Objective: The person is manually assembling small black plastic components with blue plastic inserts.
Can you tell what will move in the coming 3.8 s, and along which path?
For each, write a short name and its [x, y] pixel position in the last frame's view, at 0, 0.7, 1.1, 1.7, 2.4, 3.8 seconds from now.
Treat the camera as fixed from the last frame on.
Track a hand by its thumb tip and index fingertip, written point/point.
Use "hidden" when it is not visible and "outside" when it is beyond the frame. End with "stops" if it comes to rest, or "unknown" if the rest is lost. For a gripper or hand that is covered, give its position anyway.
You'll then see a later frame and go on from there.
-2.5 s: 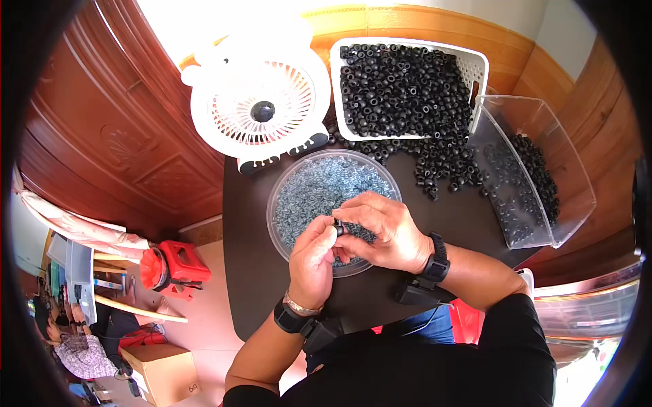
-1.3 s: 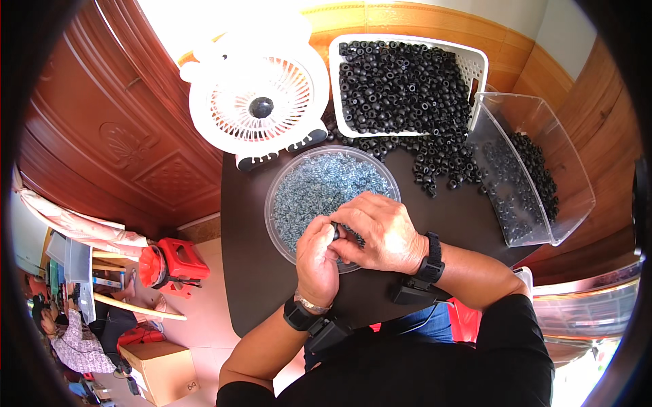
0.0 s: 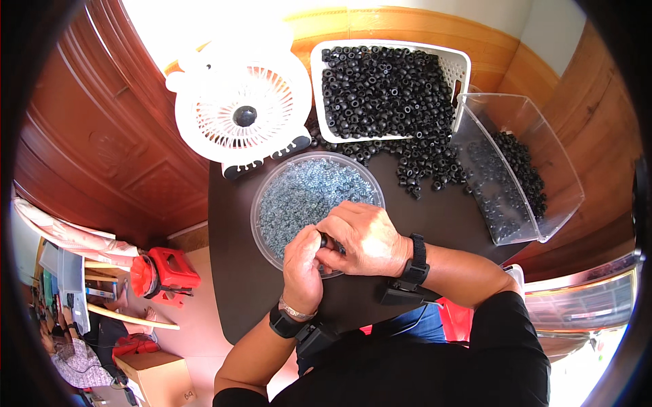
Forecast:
left hand: [311, 232]/[329, 243] [317, 236]/[336, 251] [305, 230]/[328, 234] [309, 227]/[325, 234] [308, 219]/[324, 226] [311, 223]/[321, 220]
right hand: [323, 247]/[324, 231] [327, 251]/[337, 241] [366, 176]/[376, 163] [441, 175]/[444, 170] [416, 169]/[424, 164] [348, 216]/[347, 204]

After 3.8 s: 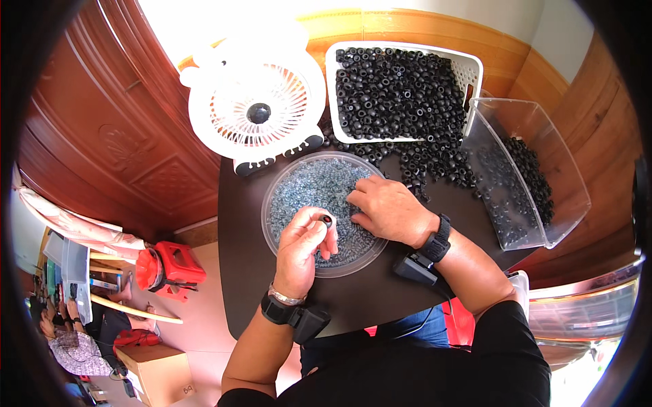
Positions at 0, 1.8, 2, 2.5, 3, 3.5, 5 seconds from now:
black plastic cap: [326, 220] [319, 218] [320, 218] [319, 221] [327, 227] [335, 234] [334, 227]
left hand: [321, 222]/[331, 219] [311, 218]/[324, 219] [314, 219]/[327, 219] [310, 220]/[325, 220] [320, 226]/[333, 228] [334, 235]/[339, 233] [332, 231]/[340, 228]
right hand: [357, 216]/[357, 204] [335, 220]/[330, 213] [335, 217]/[331, 216] [333, 217]/[339, 218] [333, 203]/[338, 237] [335, 212]/[349, 238] [335, 212]/[339, 231]

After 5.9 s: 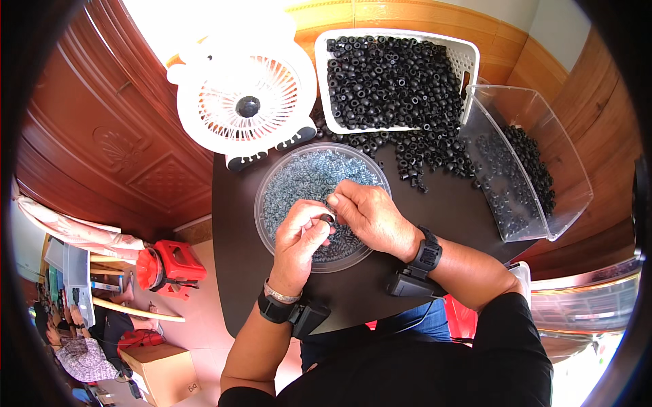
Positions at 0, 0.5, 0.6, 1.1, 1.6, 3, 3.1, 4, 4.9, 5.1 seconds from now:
black plastic cap: [326, 219] [314, 215] [308, 211] [323, 218] [323, 220] [318, 214] [317, 214] [324, 228] [309, 216] [319, 218]
left hand: [324, 223]/[330, 215] [305, 214]/[318, 214] [299, 212]/[314, 213] [320, 219]/[326, 215] [318, 221]/[329, 221] [316, 215]/[320, 212] [317, 215]/[321, 213] [317, 223]/[328, 225] [298, 215]/[311, 218] [311, 219]/[323, 219]
right hand: [332, 200]/[339, 208] [328, 211]/[334, 215] [327, 215]/[332, 215] [331, 201]/[334, 214] [327, 210]/[337, 217] [333, 205]/[339, 219] [333, 205]/[340, 220] [324, 215]/[338, 230] [387, 163]/[386, 159] [375, 166]/[369, 157]

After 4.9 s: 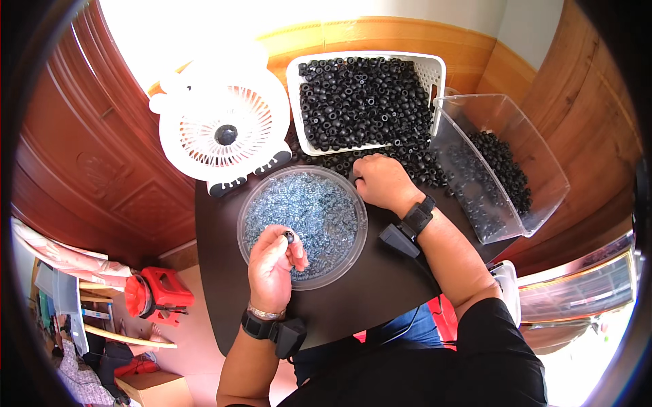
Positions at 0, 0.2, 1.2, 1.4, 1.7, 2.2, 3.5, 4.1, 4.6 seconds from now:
black plastic cap: [288, 237] [298, 238] [297, 239] hidden hidden hidden [294, 239] [301, 240] [302, 239]
left hand: [278, 236]/[290, 239] [291, 240]/[302, 239] [304, 240]/[313, 238] [308, 242]/[315, 240] [311, 243]/[318, 239] [318, 242]/[326, 234] [283, 237]/[299, 240] [292, 238]/[305, 236] [291, 237]/[305, 234]
right hand: [360, 180]/[359, 176] [348, 184]/[342, 177] [305, 233]/[303, 228] [304, 237]/[306, 231] [304, 241]/[310, 237] [307, 244]/[310, 237] [313, 223]/[303, 219] [316, 231]/[306, 223] [315, 234]/[306, 226]

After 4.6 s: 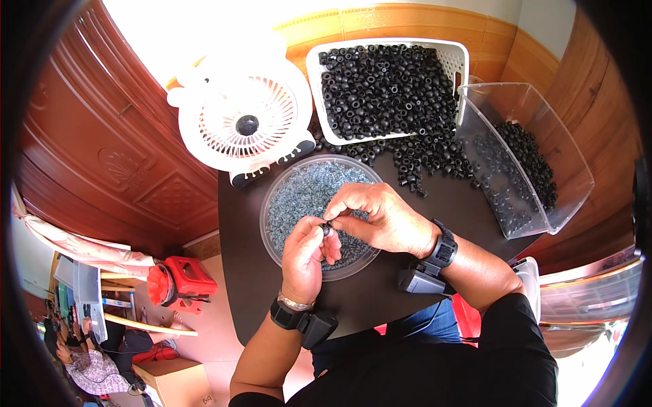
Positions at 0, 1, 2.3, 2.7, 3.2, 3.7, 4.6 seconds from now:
black plastic cap: [325, 229] [319, 227] [324, 230] [323, 235] [320, 241] [326, 228] [362, 175]
left hand: [313, 227]/[328, 224] [309, 226]/[328, 226] [309, 232]/[334, 228] [309, 237]/[332, 231] [306, 232]/[332, 237] [312, 228]/[336, 245] [299, 231]/[322, 236]
right hand: [338, 225]/[329, 216] [328, 239]/[316, 217] [329, 240]/[324, 214] [328, 245]/[322, 222] [324, 246]/[315, 227] [331, 239]/[324, 220] [365, 183]/[370, 162]

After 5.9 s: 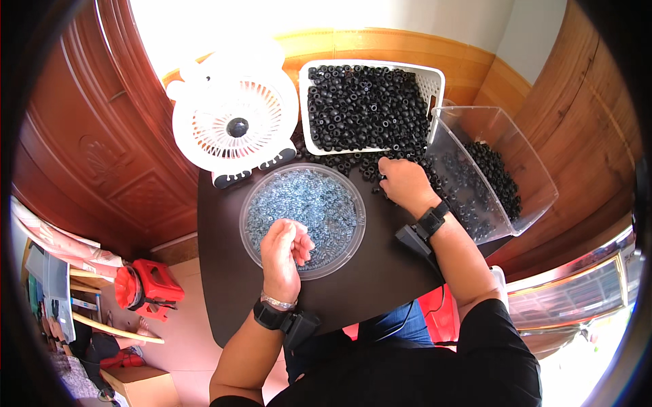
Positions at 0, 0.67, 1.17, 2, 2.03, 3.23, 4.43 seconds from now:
black plastic cap: hidden hidden hidden [301, 227] [302, 226] [282, 220] hidden
left hand: [288, 225]/[303, 232] [286, 223]/[301, 232] [286, 223]/[301, 230] [291, 224]/[305, 223] [291, 224]/[305, 224] [274, 221]/[287, 222] [302, 230]/[310, 230]
right hand: [383, 182]/[387, 172] [382, 170]/[379, 168] [364, 190]/[361, 181] [307, 236]/[298, 216] [307, 237]/[300, 217] [318, 222]/[319, 217] [310, 224]/[319, 231]

